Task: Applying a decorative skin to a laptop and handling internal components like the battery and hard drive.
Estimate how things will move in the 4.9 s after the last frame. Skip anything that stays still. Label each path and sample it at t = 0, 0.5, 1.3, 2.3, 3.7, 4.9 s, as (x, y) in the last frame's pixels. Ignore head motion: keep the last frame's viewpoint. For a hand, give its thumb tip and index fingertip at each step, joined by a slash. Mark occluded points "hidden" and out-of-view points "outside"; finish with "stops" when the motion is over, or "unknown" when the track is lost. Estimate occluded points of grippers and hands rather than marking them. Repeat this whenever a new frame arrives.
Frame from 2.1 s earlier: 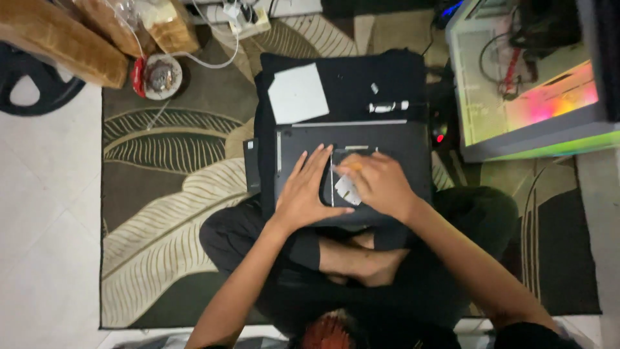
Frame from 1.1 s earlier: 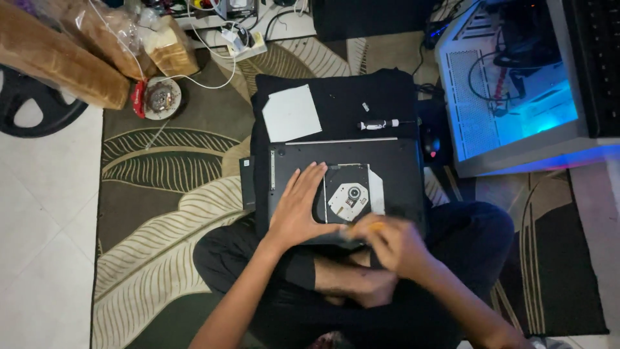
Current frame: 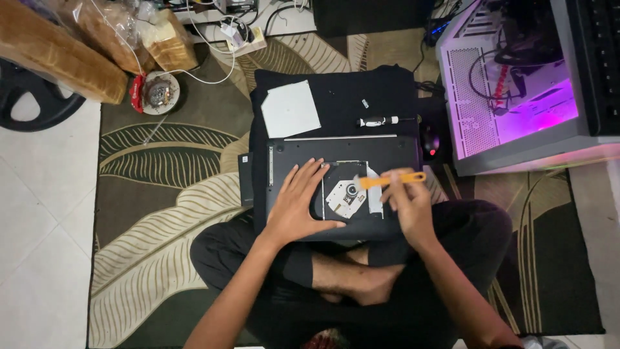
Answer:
small orange-handled brush: (389, 180) (376, 156) (359, 168) stops
black and white screwdriver: (378, 121) (378, 121) (374, 124) (385, 174) (378, 195) (382, 191)
left hand: (343, 226)/(329, 163) (343, 228)/(331, 164) (345, 229)/(329, 167) (345, 229)/(334, 180) (351, 205)/(340, 178) (352, 207)/(340, 179)
right hand: (397, 175)/(383, 179) (378, 155)/(391, 157) (378, 133)/(374, 119) (377, 183)/(415, 158) (361, 194)/(364, 195) (367, 191)/(368, 194)

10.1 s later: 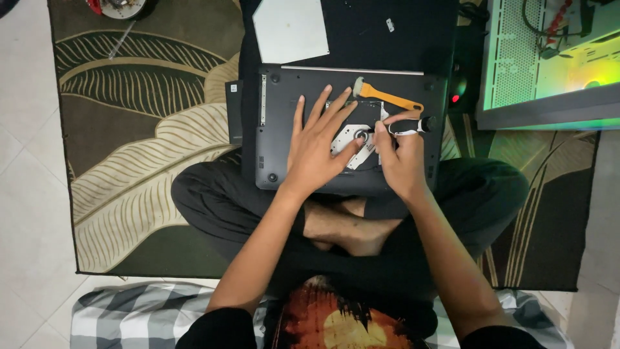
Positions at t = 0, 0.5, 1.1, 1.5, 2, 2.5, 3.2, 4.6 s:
black and white screwdriver: (405, 126) (415, 123) (421, 114) (428, 123) (443, 127) (419, 14) (401, 63) (401, 63)
black and silver laptop optical drive: (359, 138) (359, 138) (359, 138) (367, 131) (365, 132) (361, 126) (358, 125) (338, 104)
left hand: (362, 139)/(356, 105) (366, 141)/(356, 104) (361, 127)/(356, 97) (374, 163)/(359, 96) (366, 165)/(359, 97) (368, 155)/(347, 86) (366, 153)/(344, 86) (340, 121)/(323, 95)
right hand: (382, 123)/(382, 129) (389, 121)/(391, 122) (390, 115)/(392, 115) (399, 108)/(400, 99) (410, 102)/(398, 105) (421, 22)/(432, 10) (418, 55)/(413, 47) (359, 104)/(355, 89)

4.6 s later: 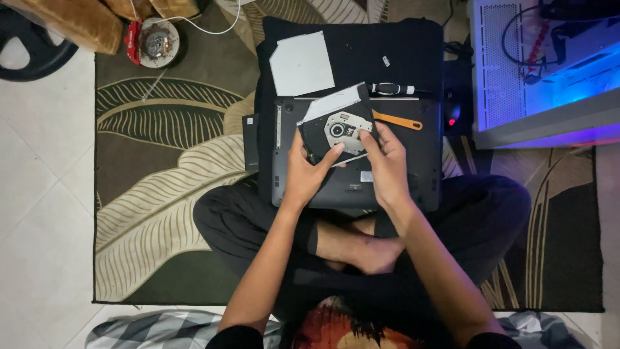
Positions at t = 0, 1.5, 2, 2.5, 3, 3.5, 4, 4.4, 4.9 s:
black and silver laptop optical drive: (339, 125) (335, 124) (334, 123) (336, 123) (359, 119) (351, 159) (361, 147) (356, 147) (373, 135)
left hand: (343, 146)/(327, 125) (353, 136)/(318, 125) (354, 136)/(317, 113) (359, 134)/(310, 112) (303, 122)/(301, 110) (293, 130)/(340, 91) (298, 129)/(344, 107) (308, 129)/(342, 102) (390, 161)/(359, 126)
right hand: (359, 131)/(355, 119) (359, 134)/(356, 131) (357, 133)/(354, 130) (358, 131)/(355, 128) (383, 131)/(389, 128) (377, 173)/(373, 172) (389, 168)/(384, 155) (385, 166)/(378, 159) (405, 144)/(408, 142)

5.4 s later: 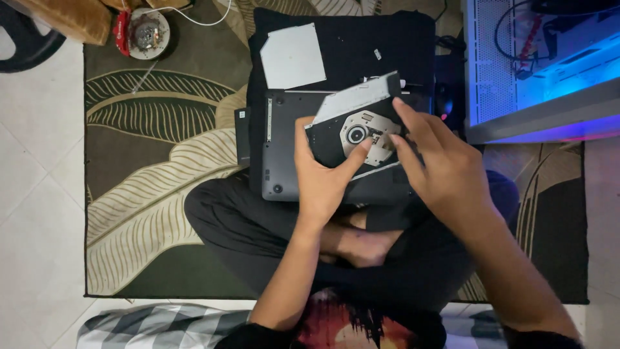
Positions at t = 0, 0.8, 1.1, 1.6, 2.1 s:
left hand: (372, 142)/(338, 127) (364, 147)/(331, 123) (366, 138)/(317, 105) (369, 138)/(316, 103) (364, 127)/(324, 92)
right hand: (396, 139)/(395, 99) (391, 143)/(387, 106) (392, 133)/(385, 111) (375, 146)/(379, 106) (385, 135)/(411, 94)

